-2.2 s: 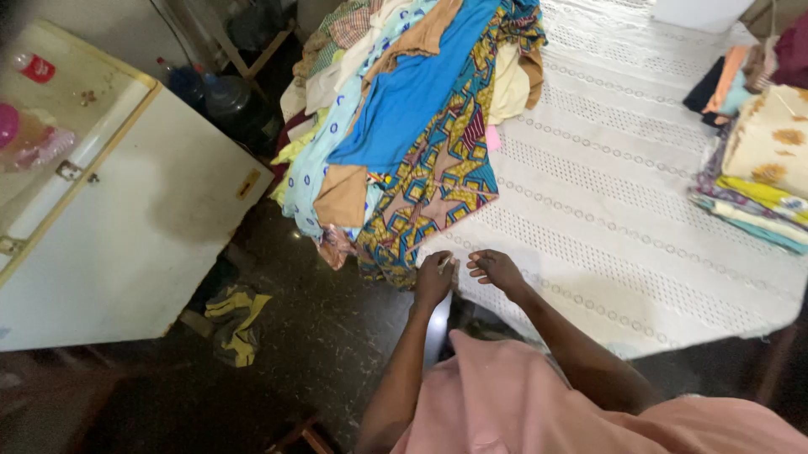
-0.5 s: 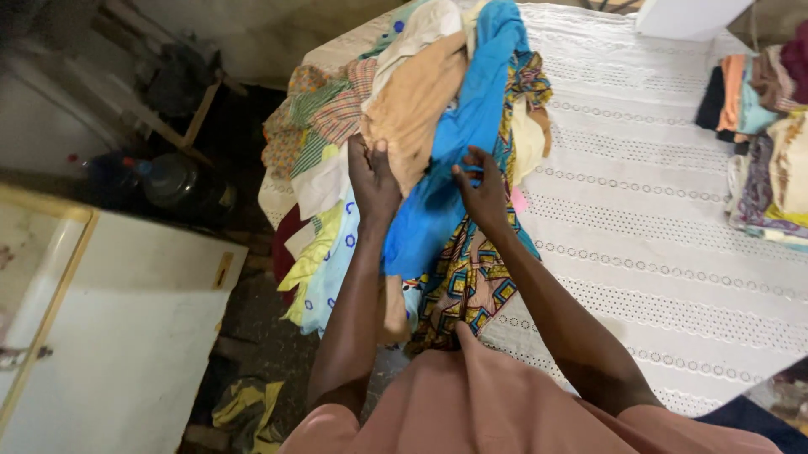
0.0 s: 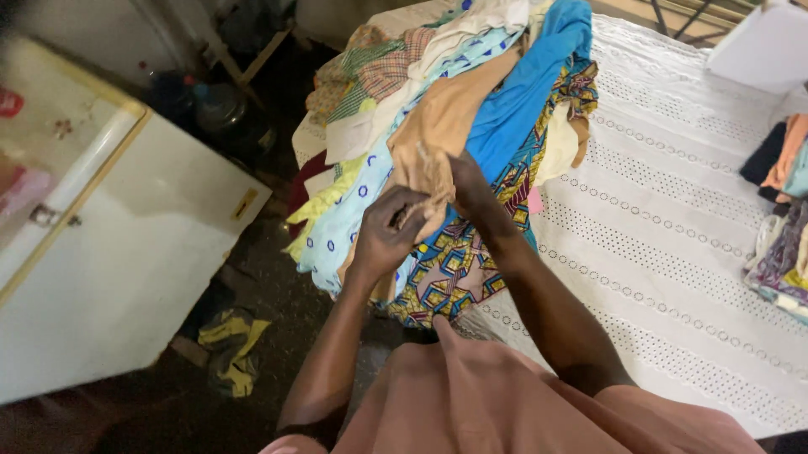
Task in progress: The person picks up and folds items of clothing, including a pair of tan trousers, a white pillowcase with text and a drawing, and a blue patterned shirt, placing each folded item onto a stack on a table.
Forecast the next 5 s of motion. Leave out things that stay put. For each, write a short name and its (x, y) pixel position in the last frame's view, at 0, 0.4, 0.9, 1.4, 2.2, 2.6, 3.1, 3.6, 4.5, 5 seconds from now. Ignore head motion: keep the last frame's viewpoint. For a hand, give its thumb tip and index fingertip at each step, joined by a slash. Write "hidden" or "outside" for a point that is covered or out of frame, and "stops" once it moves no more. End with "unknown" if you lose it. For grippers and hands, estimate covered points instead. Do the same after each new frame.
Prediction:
tan trousers: (436, 139) (410, 222) (427, 266) (441, 357) outside outside outside outside (568, 442) (584, 440)
left hand: (420, 215)/(421, 203) (360, 276)/(366, 258) (433, 364)/(447, 342) outside/(465, 443) outside outside outside outside (516, 432)/(539, 428) (537, 417)/(542, 396)
right hand: (428, 172)/(423, 155) (401, 259)/(388, 245) (428, 335)/(418, 318) (457, 443)/(440, 432) outside outside outside outside outside outside

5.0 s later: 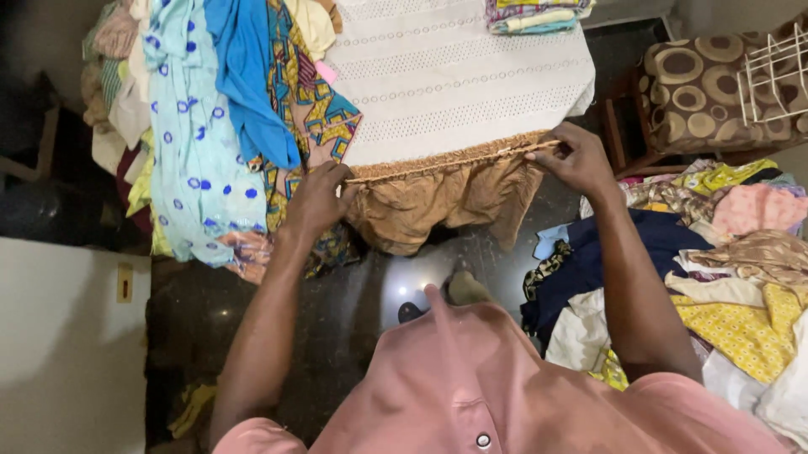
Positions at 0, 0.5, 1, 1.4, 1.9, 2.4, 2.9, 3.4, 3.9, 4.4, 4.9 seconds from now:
tan trousers: (442, 199) (454, 103) (425, 59) (419, 82) (416, 115) (408, 71) (401, 105) (413, 102) (417, 101) (421, 92) (418, 94)
left hand: (356, 188)/(348, 173) (354, 53)/(339, 34) outside (339, 16)/(332, 13) (335, 58)/(329, 56) (331, 119)/(323, 118) (322, 170)/(317, 174) (336, 205)/(329, 204) (421, 181)/(417, 174) (450, 142)/(440, 150) (451, 140)/(436, 150)
right hand: (530, 158)/(542, 144) (558, 17)/(566, 3) outside outside (417, 36)/(411, 23) (414, 88)/(412, 77) (408, 151)/(413, 151) (413, 186)/(415, 188) (499, 154)/(500, 156) (531, 100)/(534, 98) (510, 88)/(516, 89)

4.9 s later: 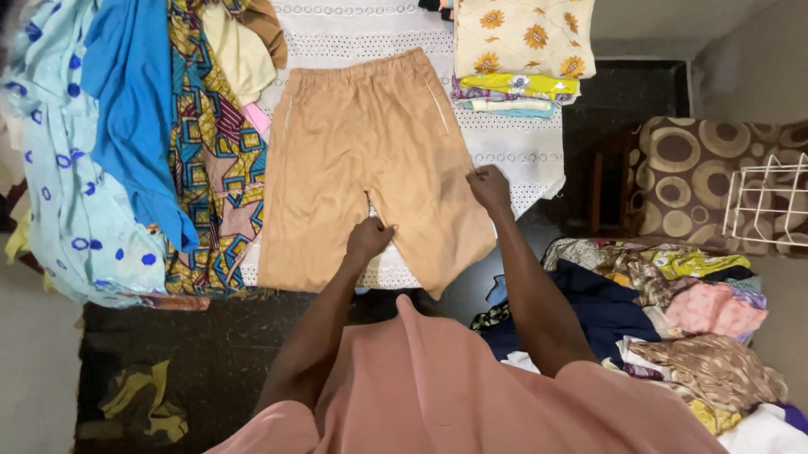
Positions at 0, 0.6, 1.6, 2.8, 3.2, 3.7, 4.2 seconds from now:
tan trousers: (369, 170) (351, 162) (332, 165) (317, 195) (313, 188) (313, 196) (328, 190)
left hand: (396, 228)/(382, 233) (339, 149)/(338, 158) (303, 92)/(302, 94) (278, 229)/(278, 207) (276, 219)/(281, 208) (277, 204)/(279, 189) (275, 262)/(276, 260)
right hand: (470, 176)/(478, 174) (388, 114)/(390, 103) (275, 196)/(275, 188) (274, 231)/(281, 224) (324, 254)/(328, 243) (276, 315)/(281, 295) (361, 279)/(371, 276)

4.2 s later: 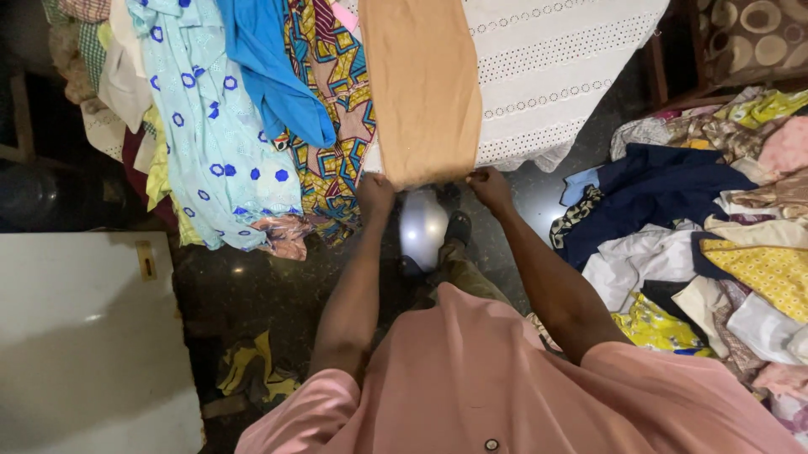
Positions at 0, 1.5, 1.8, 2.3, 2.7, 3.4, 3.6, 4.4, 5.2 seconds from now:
tan trousers: (424, 91) (423, 187) (421, 154) (419, 118) (417, 115) (417, 126) (420, 135) (433, 105) (422, 69)
left hand: (381, 178)/(380, 178) (407, 281)/(398, 272) (405, 230)/(406, 219) (387, 176)/(381, 173) (387, 177)/(379, 171) (403, 220)/(389, 208) (412, 227)/(412, 223) (417, 193)/(417, 184) (405, 114)/(386, 104)
right hand: (468, 180)/(475, 177) (444, 282)/(446, 271) (455, 229)/(460, 218) (464, 179)/(454, 176) (435, 204)/(441, 184) (446, 213)/(451, 201) (455, 225)/(453, 217) (495, 174)/(486, 172) (443, 131)/(445, 104)

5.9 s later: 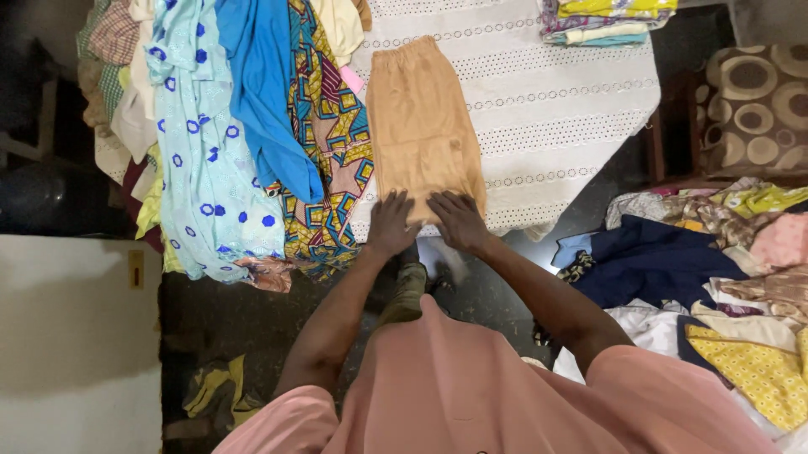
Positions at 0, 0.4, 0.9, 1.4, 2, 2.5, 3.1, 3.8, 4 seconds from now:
tan trousers: (423, 129) (422, 130) (422, 128) (416, 140) (413, 154) (431, 175) (437, 169) (474, 185) (507, 184)
left hand: (414, 222)/(409, 198) (389, 142)/(384, 148) (386, 148)/(383, 153) (393, 218)/(397, 203) (359, 223)/(378, 196) (405, 219)/(400, 208) (403, 200)/(401, 199) (412, 209)/(422, 217) (417, 191)/(435, 200)
right hand: (439, 226)/(431, 200) (447, 143)/(455, 144) (459, 141)/(466, 142) (424, 231)/(423, 207) (443, 226)/(430, 218) (447, 155)/(438, 144) (483, 181)/(496, 179) (486, 193)/(483, 188) (512, 187)/(509, 179)

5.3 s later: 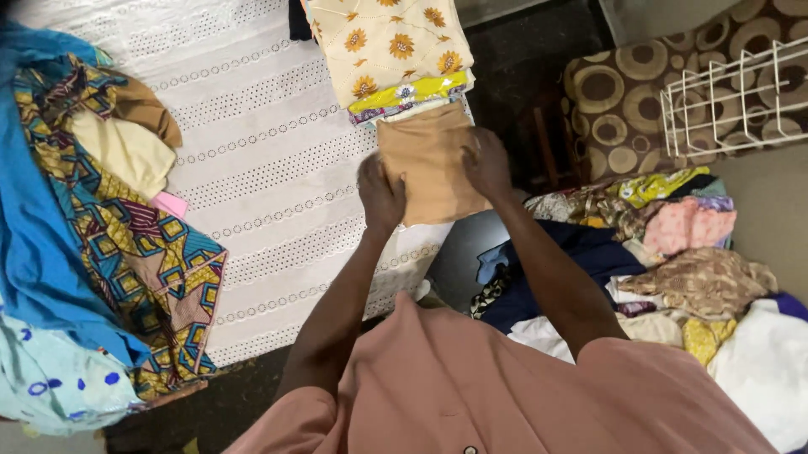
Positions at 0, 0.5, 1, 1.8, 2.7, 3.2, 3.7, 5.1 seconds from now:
tan trousers: (432, 166) (439, 175) (436, 177) (419, 150) stops
plain bright blue garment: (32, 221) (32, 221) (32, 221) (32, 221) (32, 221) outside outside (4, 378)
left hand: (400, 175)/(372, 156) (429, 169)/(406, 141) (422, 188)/(399, 166) (242, 327)/(236, 318) outside outside outside outside
right hand: (468, 150)/(476, 127) (451, 145)/(452, 120) (457, 167)/(464, 144) (267, 333)/(268, 317) (93, 294)/(99, 284) outside/(7, 215) outside outside

